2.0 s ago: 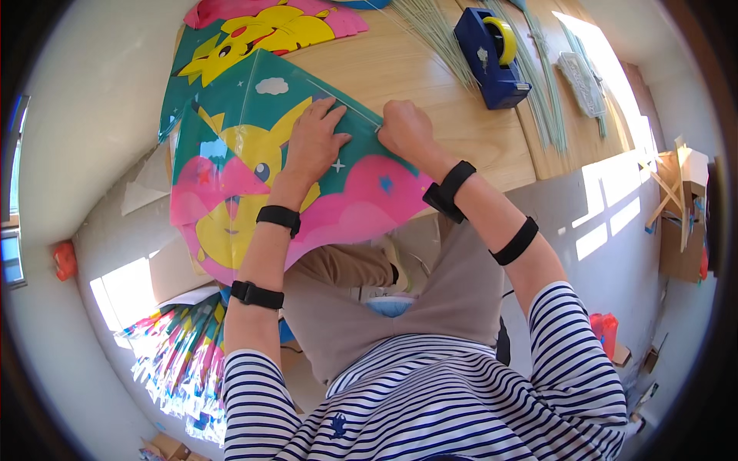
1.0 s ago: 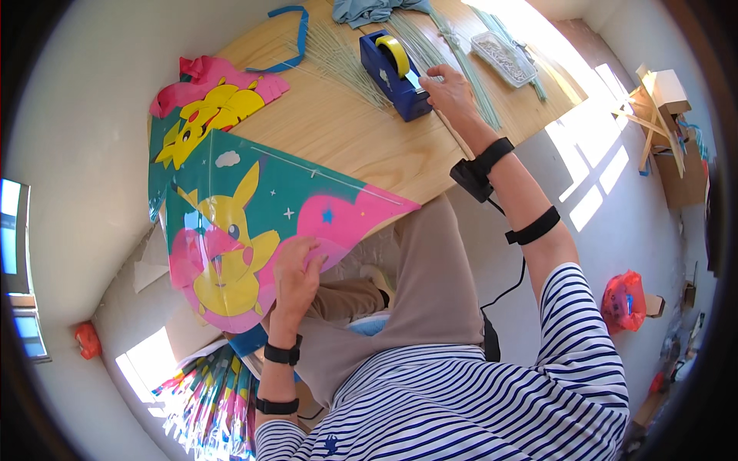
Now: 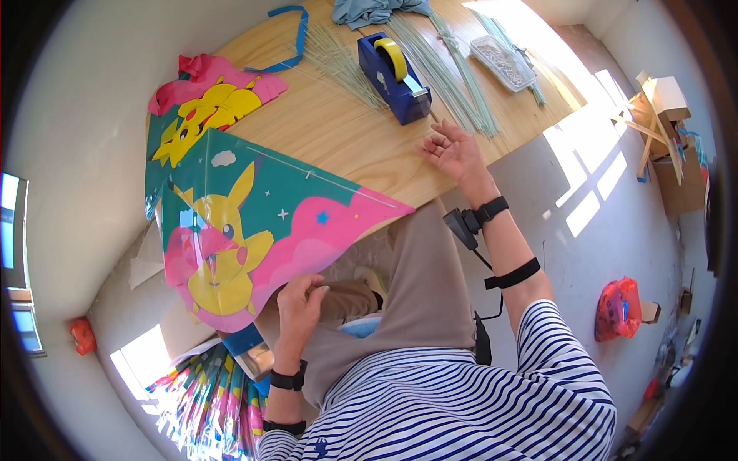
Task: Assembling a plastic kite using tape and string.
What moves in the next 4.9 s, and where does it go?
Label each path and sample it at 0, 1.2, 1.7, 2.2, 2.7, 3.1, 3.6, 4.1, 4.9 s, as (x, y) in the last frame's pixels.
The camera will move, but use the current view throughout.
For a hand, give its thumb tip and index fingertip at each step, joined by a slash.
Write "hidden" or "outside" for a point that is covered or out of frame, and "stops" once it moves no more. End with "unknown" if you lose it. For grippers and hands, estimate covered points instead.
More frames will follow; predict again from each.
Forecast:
left hand: (323, 289)/(319, 280) (325, 252)/(317, 234) (337, 230)/(326, 214) (338, 219)/(327, 203) (337, 218)/(326, 200) (339, 218)/(327, 197) (339, 218)/(327, 197) (338, 218)/(326, 191) (335, 220)/(324, 200)
right hand: (442, 120)/(433, 123) (329, 167)/(333, 164) (326, 170)/(329, 165) (325, 169)/(327, 167) (325, 169)/(328, 167) (316, 166)/(329, 171) (328, 145)/(332, 146) (323, 169)/(325, 167) (425, 84)/(431, 85)

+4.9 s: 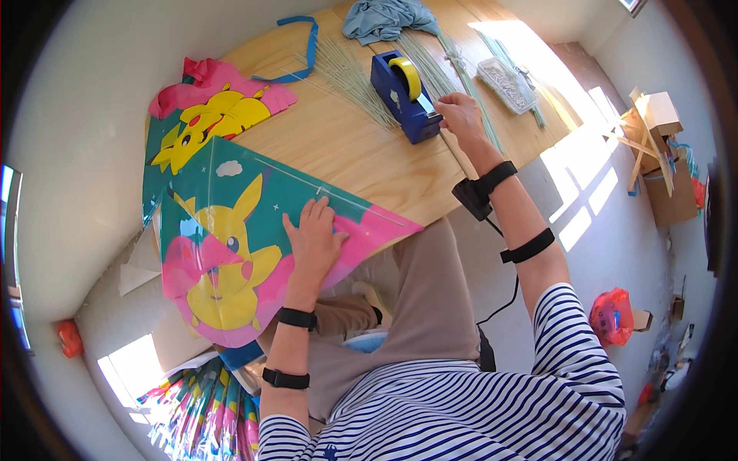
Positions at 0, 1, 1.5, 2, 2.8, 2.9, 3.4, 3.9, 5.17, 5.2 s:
left hand: (342, 235)/(332, 216) (338, 238)/(328, 222) (339, 238)/(328, 222) (341, 234)/(330, 218) (326, 236)/(314, 222) (327, 234)/(315, 222) (332, 232)/(318, 222) (336, 231)/(321, 214) (337, 231)/(322, 208) (337, 231)/(322, 208)
right hand: (436, 104)/(441, 105) (442, 127)/(438, 131) (434, 128)/(435, 130) (433, 142)/(434, 148) (322, 176)/(322, 177) (321, 176)/(320, 177) stops

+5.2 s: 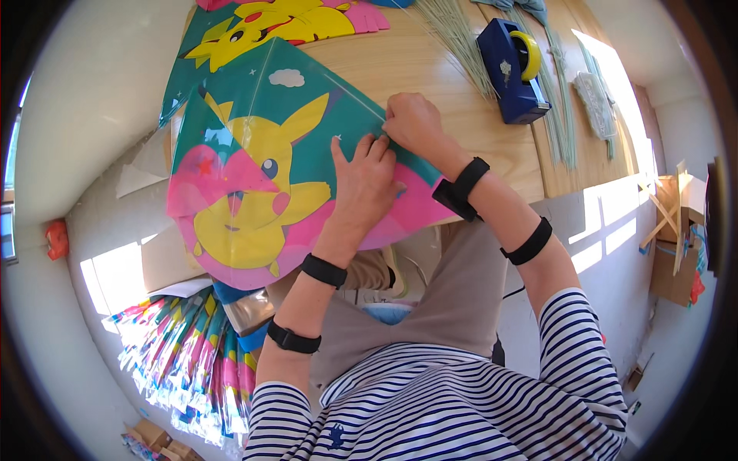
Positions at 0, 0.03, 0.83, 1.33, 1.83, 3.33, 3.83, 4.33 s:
teal and pink Pikachu kite sheet: (283, 169) (282, 168) (282, 169) (285, 169) (344, 127) (326, 135) (294, 154) (263, 135)
left hand: (398, 184)/(391, 154) (398, 183)/(391, 153) (348, 211)/(337, 181) (321, 257)/(292, 217) (432, 186)/(422, 137) (310, 140)/(308, 135) (237, 272)/(240, 269) (437, 182)/(443, 160)
right hand: (392, 119)/(395, 116) (391, 120)/(395, 118) (426, 142)/(438, 134) (445, 147)/(449, 143) (445, 51)/(441, 38) (386, 137)/(391, 124) (390, 83)/(382, 67) (218, 15)/(217, 8)

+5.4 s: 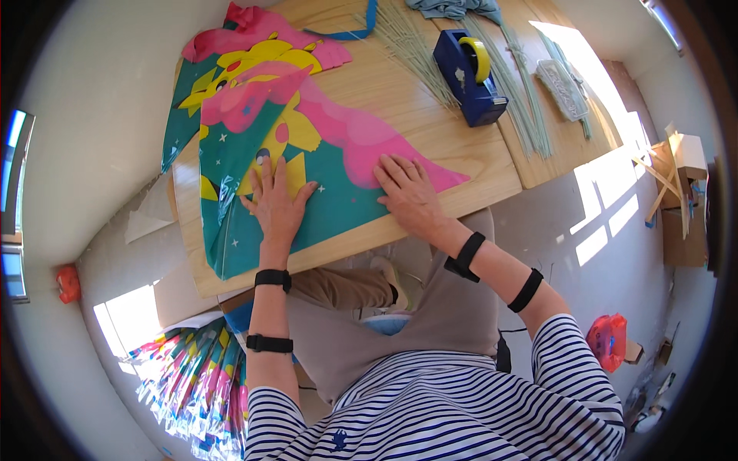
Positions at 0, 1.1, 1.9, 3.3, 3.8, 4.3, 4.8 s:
thin pale kite stick with connector: hidden (359, 187) (350, 204) (362, 215) stops
left hand: (312, 185)/(279, 160) (287, 200)/(270, 182) (345, 212)/(346, 207) (349, 217)/(351, 216) stops
right hand: (384, 198)/(381, 169) (417, 187)/(415, 185) (407, 201)/(402, 195) (463, 185)/(462, 182) (464, 183)/(464, 182) (460, 183)/(462, 179) (450, 183)/(454, 181)

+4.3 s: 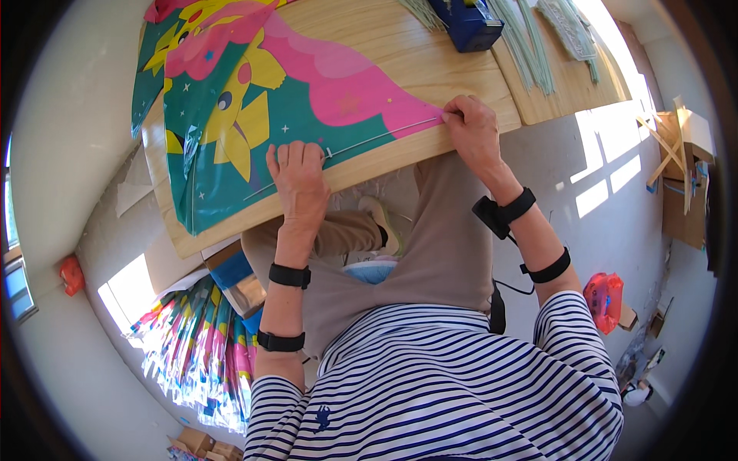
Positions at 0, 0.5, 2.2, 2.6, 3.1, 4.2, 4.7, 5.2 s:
thin pale kite stick with connector: (331, 154) (332, 154) (337, 153) (338, 154) (338, 155) (334, 153) (334, 153) (353, 148)
left hand: (317, 158)/(318, 157) (321, 158)/(321, 155) (319, 147)/(321, 142) (320, 151)/(320, 144) (321, 155)/(319, 147) (315, 154)/(315, 154) (315, 156)/(314, 155) (337, 172)/(336, 170)
right hand: (448, 114)/(451, 110) (436, 115)/(441, 112) (432, 113)/(438, 111) (432, 113)/(439, 110) (432, 113)/(439, 109) (442, 109)/(445, 105) (442, 111)/(444, 107) (490, 18)/(501, 17)

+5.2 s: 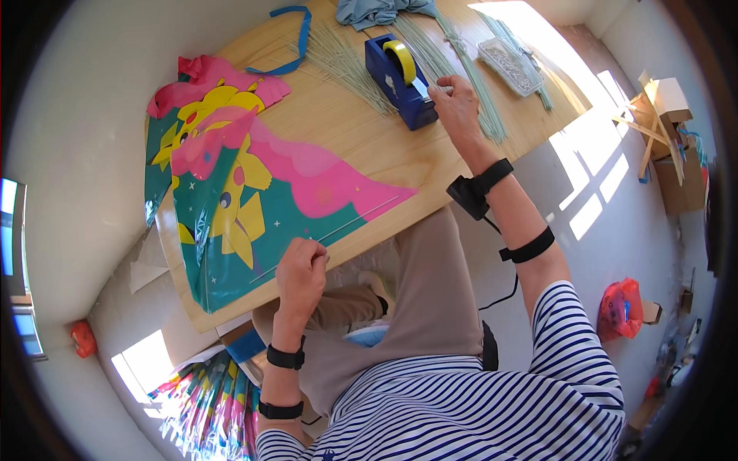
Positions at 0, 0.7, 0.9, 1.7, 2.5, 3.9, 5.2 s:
thin pale plain stick: hidden (365, 98) (350, 142) (346, 202) (345, 226) (431, 142) (419, 126)
long strip of clear tape: hidden hidden hidden hidden (420, 83) (493, 217) (491, 216)
left hand: (321, 257)/(320, 255) (328, 241)/(324, 236) (333, 206)/(331, 192) (346, 202)/(346, 205) (341, 225)/(343, 228) (420, 139)/(421, 137) (412, 120)/(412, 113)
right hand: (430, 90)/(440, 85) (387, 121)/(386, 116) (415, 198)/(412, 199) (440, 271)/(432, 271) (431, 90)/(431, 95) (530, 293)/(529, 293) (531, 303)/(531, 299)

